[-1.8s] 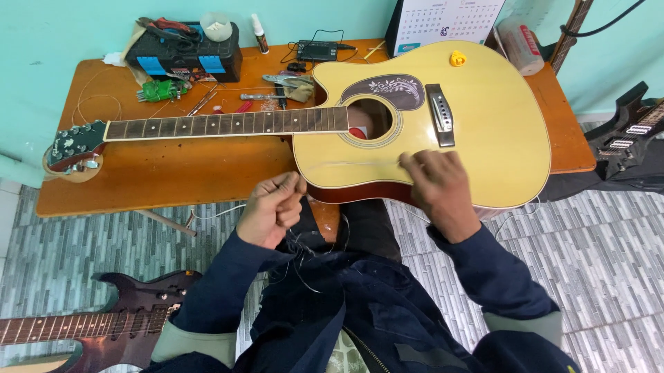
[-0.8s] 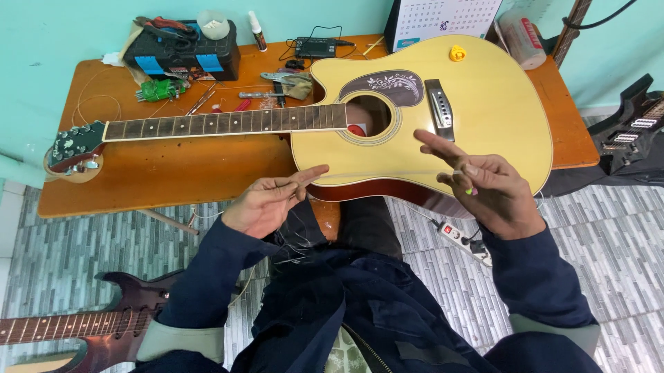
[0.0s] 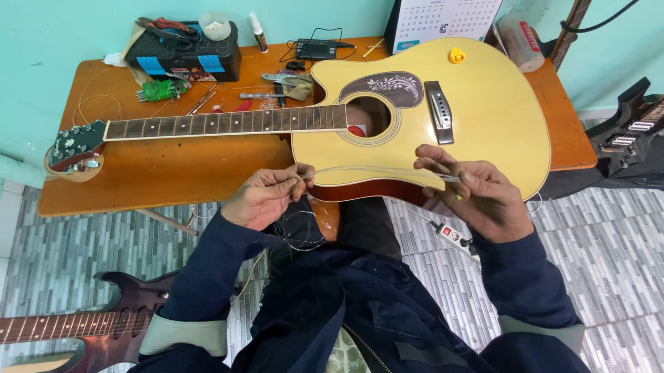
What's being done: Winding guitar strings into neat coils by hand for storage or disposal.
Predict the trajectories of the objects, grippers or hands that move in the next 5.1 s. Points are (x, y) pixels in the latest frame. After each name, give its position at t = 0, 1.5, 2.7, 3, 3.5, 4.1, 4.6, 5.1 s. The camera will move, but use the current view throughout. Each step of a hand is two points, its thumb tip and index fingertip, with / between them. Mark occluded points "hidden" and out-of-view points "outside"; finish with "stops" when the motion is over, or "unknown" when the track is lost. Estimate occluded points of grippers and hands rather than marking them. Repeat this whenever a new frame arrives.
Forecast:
bundle of metal guitar strings: (327, 171) (343, 202) (340, 188) (340, 206) (335, 201) (324, 241) (332, 225) (339, 200)
left hand: (297, 179)/(304, 193) (313, 218)/(315, 233) (313, 200)/(322, 216) (286, 213)/(303, 214) (303, 207)/(305, 226) (288, 223)/(297, 239) (303, 226)/(301, 245) (317, 213)/(328, 228)
right hand: (465, 176)/(472, 201) (472, 145)/(444, 145) (464, 138)/(443, 150) (438, 164)/(421, 172) (441, 162)/(438, 184) (503, 252)/(415, 266) (426, 205)/(421, 203) (411, 154)/(410, 156)

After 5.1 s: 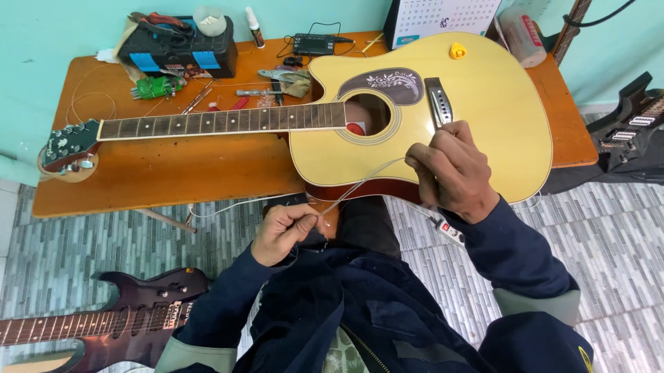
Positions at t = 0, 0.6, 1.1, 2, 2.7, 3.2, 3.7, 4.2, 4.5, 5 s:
bundle of metal guitar strings: (337, 201) (334, 195) (312, 175) (331, 222) (333, 209) (325, 214) (327, 213) (339, 200) (343, 200) (344, 207)
left hand: (316, 214)/(327, 229) (314, 210)/(327, 221) (286, 190)/(296, 202) (349, 223)/(332, 257) (345, 205)/(338, 227) (342, 220)/(334, 238) (342, 215)/(334, 234) (344, 208)/(344, 221) (346, 203)/(344, 222) (348, 207)/(347, 227)
right hand: (412, 154)/(410, 157) (417, 153)/(412, 160) (423, 166)/(414, 180) (370, 226)/(359, 222) (361, 209)/(358, 200) (371, 213)/(373, 210) (386, 212)/(383, 231) (341, 196)/(366, 147) (357, 183)/(393, 129) (364, 189)/(343, 142)

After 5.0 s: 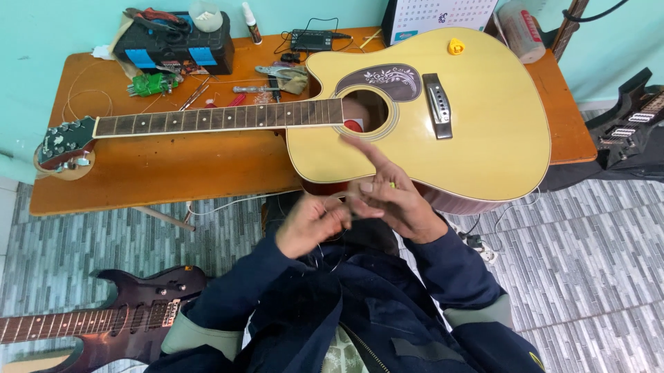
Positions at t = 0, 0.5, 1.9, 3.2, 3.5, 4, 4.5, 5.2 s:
bundle of metal guitar strings: (344, 204) (344, 190) (350, 183) (347, 194) (346, 192) (342, 197) (339, 193) (337, 179)
left hand: (348, 205)/(348, 225) (347, 195)/(343, 216) (346, 182)/(346, 207) (344, 190)/(340, 217) (344, 190)/(341, 216) (339, 191)/(344, 210) (337, 194)/(336, 213) (339, 177)/(346, 201)
right hand: (364, 186)/(344, 140) (407, 173)/(354, 133) (367, 156)/(359, 148) (371, 194)/(351, 193) (347, 185)/(356, 193) (349, 191)/(350, 193) (352, 183)/(354, 184) (388, 143)/(361, 163)

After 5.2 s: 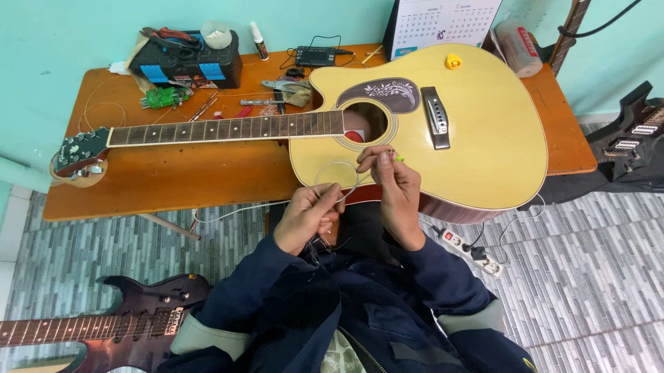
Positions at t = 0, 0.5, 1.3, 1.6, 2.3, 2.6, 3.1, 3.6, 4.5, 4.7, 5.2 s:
bundle of metal guitar strings: (336, 186) (336, 190) (351, 190) (345, 193) (340, 189) (339, 188) (344, 160) (330, 195) (286, 142) (271, 139) (143, 115)
left hand: (338, 184)/(344, 208) (327, 195)/(338, 200) (326, 188)/(338, 188) (332, 192)/(334, 185) (321, 182)/(327, 181) (326, 185)/(332, 180) (319, 206)/(316, 172) (326, 201)/(329, 176) (272, 148)/(286, 151) (248, 145)/(266, 143) (126, 126)/(135, 110)
right hand: (384, 152)/(359, 171) (392, 154)/(389, 171) (369, 198)/(366, 177) (361, 194)/(370, 192) (365, 194)/(367, 189) (356, 196)/(355, 179) (399, 149)/(391, 148) (358, 189)/(351, 191) (321, 233)/(313, 203) (325, 237)/(316, 229) (376, 252)/(390, 256)

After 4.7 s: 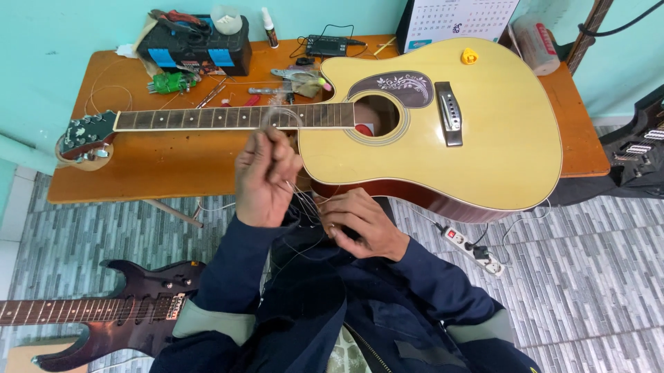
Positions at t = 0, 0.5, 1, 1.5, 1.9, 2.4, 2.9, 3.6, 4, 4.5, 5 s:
bundle of metal guitar strings: (282, 130) (153, 101) (297, 131) (299, 151) (174, 115) (257, 124) (298, 133) (311, 139) (285, 135) (292, 139) (321, 183)
left hand: (258, 136)/(276, 134) (136, 111)/(145, 95) (272, 132)/(291, 132) (270, 145)/(287, 148) (161, 130)/(168, 116) (229, 129)/(246, 126) (271, 137)/(292, 136) (290, 148)/(310, 158) (262, 141)/(281, 141) (269, 144)/(288, 143) (310, 173)/(327, 190)
right hand: (333, 231)/(323, 222) (382, 248)/(395, 253) (369, 202)/(361, 191) (331, 191)/(319, 158) (385, 201)/(368, 188) (412, 214)/(413, 183) (331, 225)/(327, 170) (329, 199)/(330, 169) (383, 152)/(405, 127) (361, 162)/(355, 151) (329, 172)/(334, 158)

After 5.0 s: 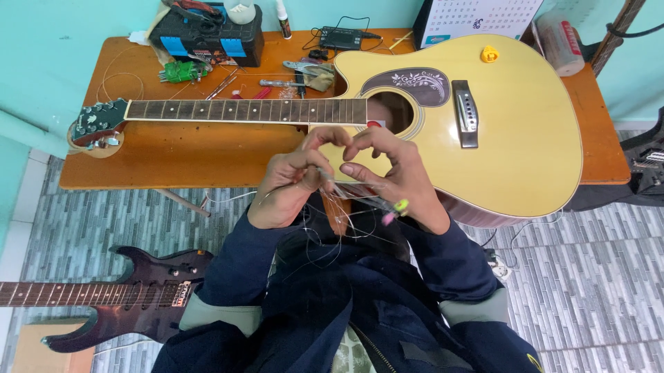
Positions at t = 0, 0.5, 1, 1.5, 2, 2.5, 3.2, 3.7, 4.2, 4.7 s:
bundle of metal guitar strings: (332, 181) (348, 172) (346, 162) (315, 119) (317, 108) (281, 87) (286, 84) (198, 59) (247, 68) (350, 127)
left hand: (321, 171)/(337, 188) (349, 172)/(355, 162) (339, 156)/(348, 162) (311, 133)/(326, 134) (304, 125)/(318, 123) (262, 108)/(280, 105) (260, 107)/(281, 104) (196, 90)/(213, 81) (227, 91)/(248, 86) (336, 138)/(347, 136)
right hand: (340, 169)/(346, 156) (363, 164)/(349, 167) (348, 157)/(326, 128) (372, 148)/(372, 120) (349, 145)/(366, 94) (384, 200)/(365, 203) (312, 205)/(309, 192) (357, 228)/(362, 233) (359, 240)/(363, 254) (395, 228)/(395, 213)

